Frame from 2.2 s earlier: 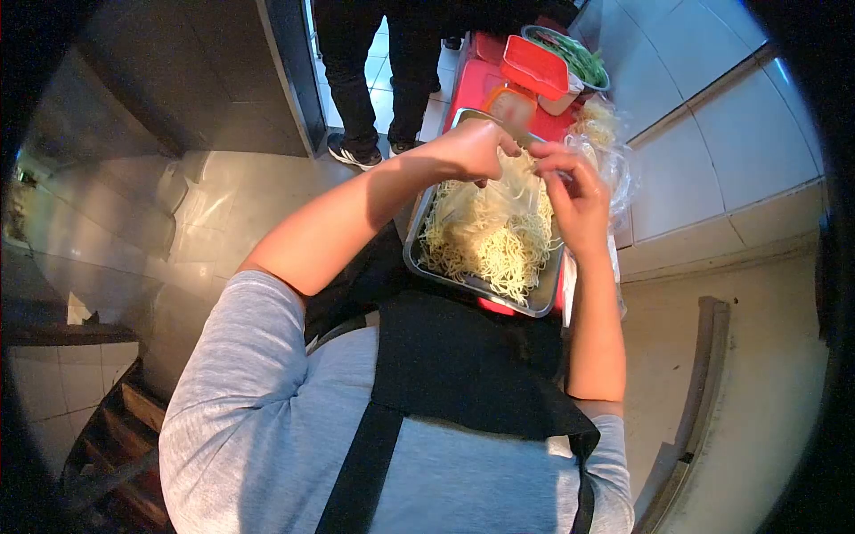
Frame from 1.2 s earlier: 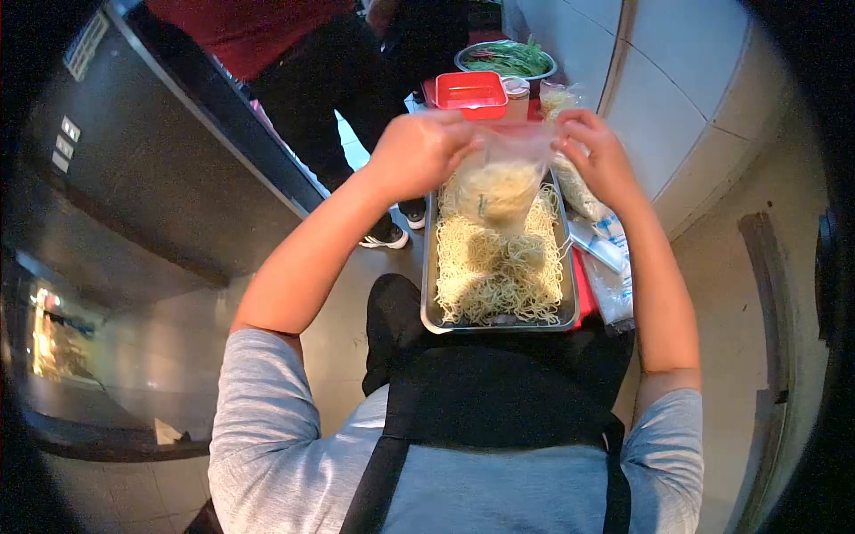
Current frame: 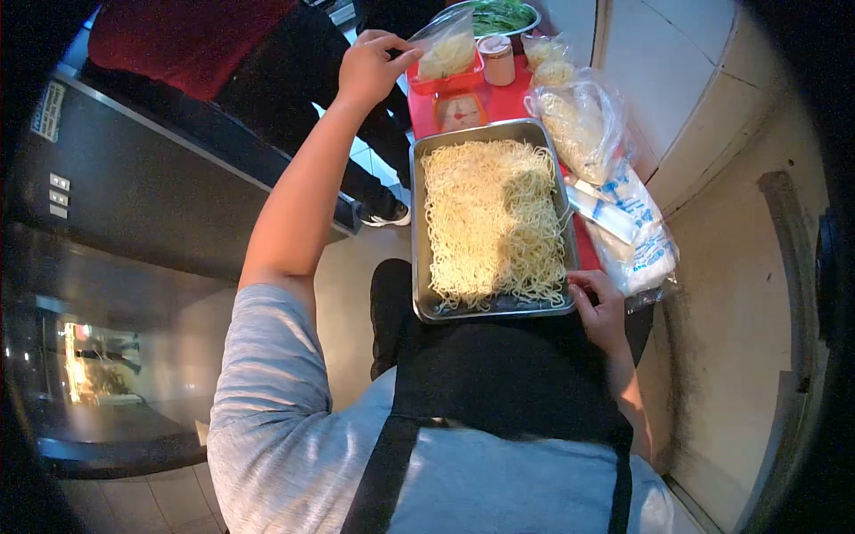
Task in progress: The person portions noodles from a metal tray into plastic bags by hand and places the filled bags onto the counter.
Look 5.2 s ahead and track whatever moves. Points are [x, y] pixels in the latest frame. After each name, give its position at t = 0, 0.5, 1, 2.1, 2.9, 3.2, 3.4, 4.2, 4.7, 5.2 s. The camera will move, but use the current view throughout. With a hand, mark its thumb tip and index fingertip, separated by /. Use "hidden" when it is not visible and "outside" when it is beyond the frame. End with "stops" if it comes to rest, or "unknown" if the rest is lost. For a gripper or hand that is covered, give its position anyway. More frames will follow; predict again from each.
clear bag of noodles: [446, 51] [445, 49] [457, 43] [531, 83] [520, 85] stops
blue-printed pack of plastic bags: [633, 238] [633, 238] [633, 238] [633, 238] [633, 238] [633, 238] [633, 238] [648, 230] [640, 212] [667, 238]
small folded bundle of clear bags: [601, 214] [601, 214] [601, 214] [601, 214] [588, 206] [593, 259] [588, 260] [605, 240] [605, 240] [602, 223]
left hand: [415, 53]/[405, 46] [381, 55]/[373, 40] [459, 50]/[433, 12] [537, 67]/[536, 66] [419, 225]/[422, 218] [461, 218]/[463, 209] [476, 232]/[478, 224] [475, 239]/[479, 231] [469, 234]/[473, 227] [475, 240]/[479, 231]
right hand: [576, 288]/[574, 277] [570, 292]/[569, 283] [586, 292]/[586, 283] [618, 284]/[618, 276] [611, 213]/[612, 206] [593, 247]/[607, 220] [588, 251]/[606, 235] [613, 228]/[618, 220] [657, 194]/[660, 189] [619, 233]/[630, 220]

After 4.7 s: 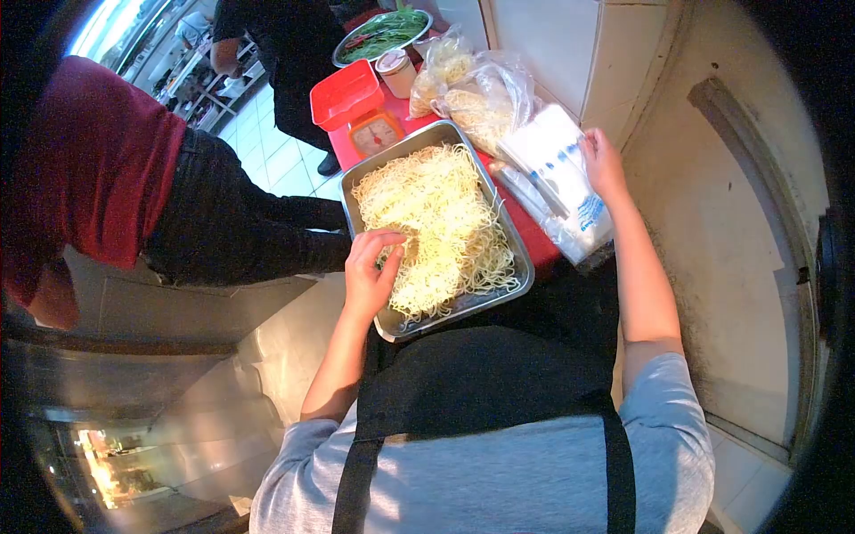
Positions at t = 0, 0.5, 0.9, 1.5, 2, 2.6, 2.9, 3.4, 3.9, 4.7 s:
clear plastic portion bag: hidden hidden hidden [522, 187] [544, 189] [529, 163] [524, 158] [523, 186] [528, 179] [298, 134]
blue-printed pack of plastic bags: [561, 174] [584, 189] [553, 206] stops
small folded bundle of clear bags: [537, 210] [534, 197] [524, 206] [520, 201] [523, 217] stops
left hand: [398, 251]/[399, 243] [407, 254]/[407, 245] [407, 265]/[407, 256] [511, 187]/[502, 151] [530, 161]/[528, 157] [477, 132]/[474, 128] [474, 124]/[475, 124] [517, 134]/[504, 140] [481, 127]/[469, 138] [293, 180]/[290, 175]
right hand: [581, 150]/[583, 144] [556, 200]/[563, 183] [540, 205]/[539, 189] [518, 219]/[523, 198] [527, 193]/[549, 141] [572, 111]/[578, 112] [573, 136]/[574, 136] [522, 155]/[530, 145] [542, 144]/[548, 143] [513, 169]/[504, 158]

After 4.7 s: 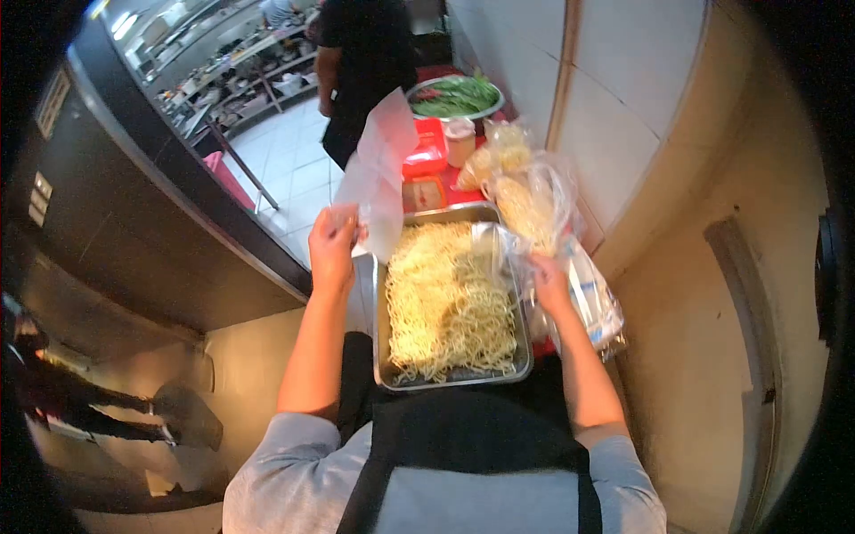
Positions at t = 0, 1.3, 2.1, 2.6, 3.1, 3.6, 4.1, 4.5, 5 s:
clear plastic portion bag: [377, 174] [414, 313] [365, 271] [355, 267] [364, 271] [375, 272] [373, 255] [388, 237] [399, 248]
handful of yellow noodles: hidden hidden [432, 311] [420, 252] [445, 318] [454, 285] [463, 182] [451, 308] [451, 306]
left hand: [357, 216]/[354, 209] [404, 294]/[400, 290] [325, 280]/[331, 251] [314, 279]/[321, 248] [323, 280]/[330, 251] [333, 280]/[341, 251] [333, 263]/[341, 232] [355, 252]/[361, 219] [369, 265]/[372, 229]
right hand: [539, 267]/[534, 256] [441, 329]/[440, 320] [454, 318]/[442, 308] [455, 219]/[441, 186] [469, 330]/[455, 298] [464, 289]/[464, 261] [490, 157]/[479, 137] [462, 313]/[458, 284] [465, 327]/[461, 293]

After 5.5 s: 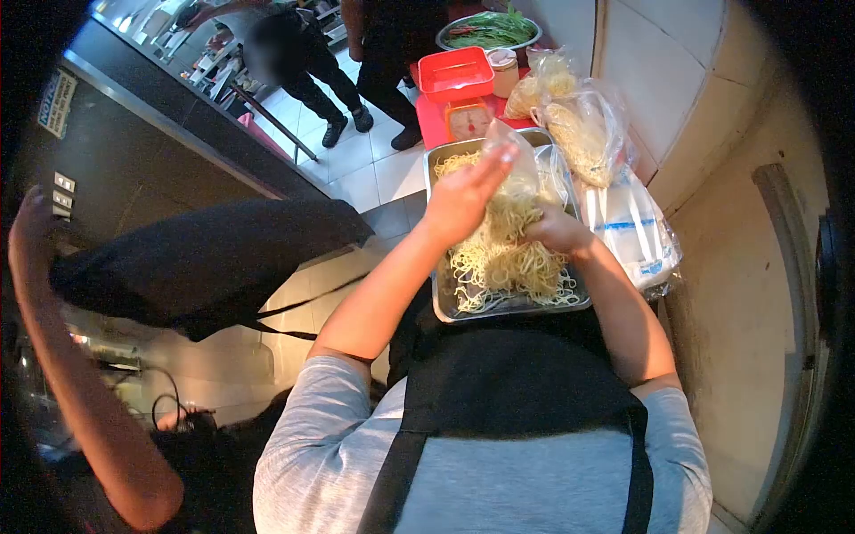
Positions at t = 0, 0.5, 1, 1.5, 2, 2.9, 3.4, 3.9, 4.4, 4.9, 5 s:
clear plastic portion bag: [513, 163] [517, 175] [530, 173] [516, 184] [503, 190] [488, 199] [492, 201] [481, 193] [476, 197] [489, 149] [485, 157]
handful of yellow noodles: [513, 224] [519, 228] [535, 203] [513, 192] hidden hidden hidden hidden hidden hidden hidden
left hand: [476, 190]/[508, 155] [508, 225]/[525, 192] [523, 221]/[544, 191] [499, 208]/[516, 152] [495, 187]/[494, 144] [473, 189]/[476, 144] [456, 179]/[470, 160] [454, 168]/[463, 141] [457, 163]/[456, 147] [447, 135]/[439, 125] [443, 140]/[434, 132]
right hand: [517, 239]/[501, 217] [528, 196]/[514, 188] [529, 194]/[518, 183] [517, 213]/[514, 191] [512, 210]/[519, 142] [490, 184]/[480, 176] [519, 188]/[517, 175] [486, 158]/[474, 140] [498, 198]/[496, 180] [536, 135]/[540, 126] [537, 135]/[541, 126]

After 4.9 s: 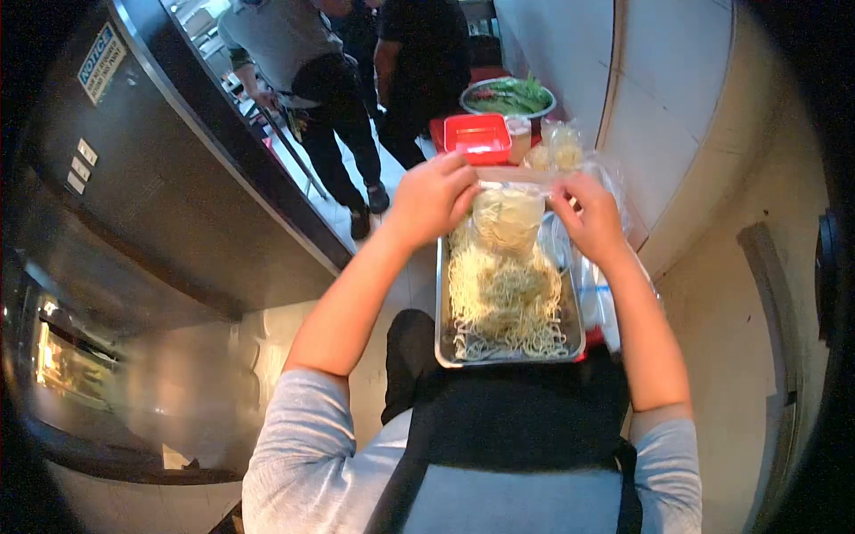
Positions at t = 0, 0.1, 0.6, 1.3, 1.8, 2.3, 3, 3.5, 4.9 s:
clear plastic portion bag: [509, 214] [505, 220] [514, 202] [491, 124] [488, 133] [489, 133] [561, 91] [557, 144] [547, 160]
left hand: [475, 198]/[469, 188] [471, 202]/[464, 194] [507, 158]/[502, 151] [480, 104]/[476, 99] [478, 142]/[468, 101] [484, 143]/[472, 113] [554, 63]/[549, 58] [559, 158]/[558, 155] [547, 168]/[545, 140]
right hand: [549, 205]/[552, 198] [549, 205]/[553, 198] [585, 212]/[579, 200] [576, 322]/[576, 315] [559, 327]/[560, 319] [554, 326]/[556, 319] [564, 318]/[566, 310] stops

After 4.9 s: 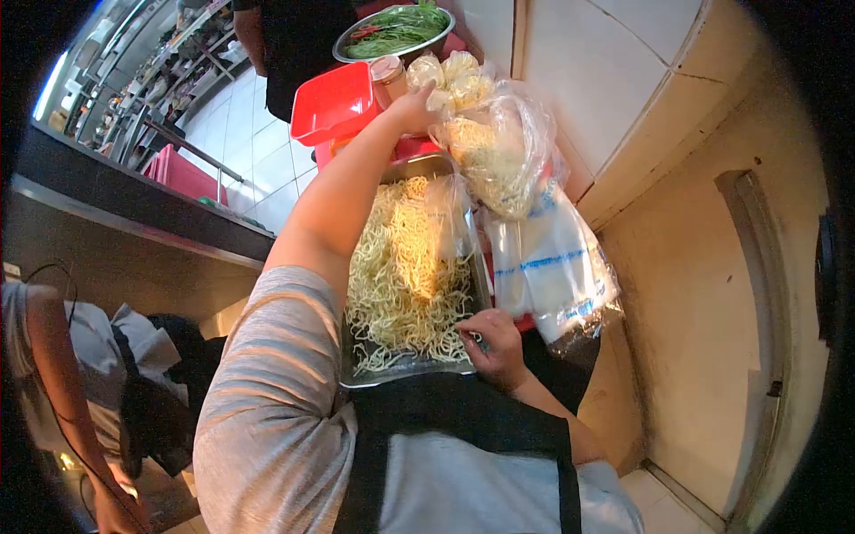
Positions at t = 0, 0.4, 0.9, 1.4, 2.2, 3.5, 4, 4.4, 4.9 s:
clear plastic portion bag: [438, 101] [420, 109] stops
clear plastic portion bag: [452, 214] [454, 219] [407, 298] [359, 235] [391, 270] [304, 274] [323, 260] [320, 266] [329, 267]
handful of yellow noodles: hidden hidden hidden hidden hidden [378, 298] [347, 300] [375, 288] [396, 301]
left hand: [438, 113]/[432, 77] [446, 197]/[429, 192] [404, 299]/[449, 223] [336, 278]/[356, 251] [359, 319]/[356, 322] [281, 301]/[270, 272] [316, 306]/[297, 283] stops
right hand: [467, 334]/[466, 326] [462, 340]/[460, 330] [430, 292]/[441, 228] [393, 250]/[386, 238] [421, 346]/[429, 319] [370, 326]/[362, 268] [370, 299]/[357, 273] [396, 312]/[386, 281] [409, 325]/[392, 306]

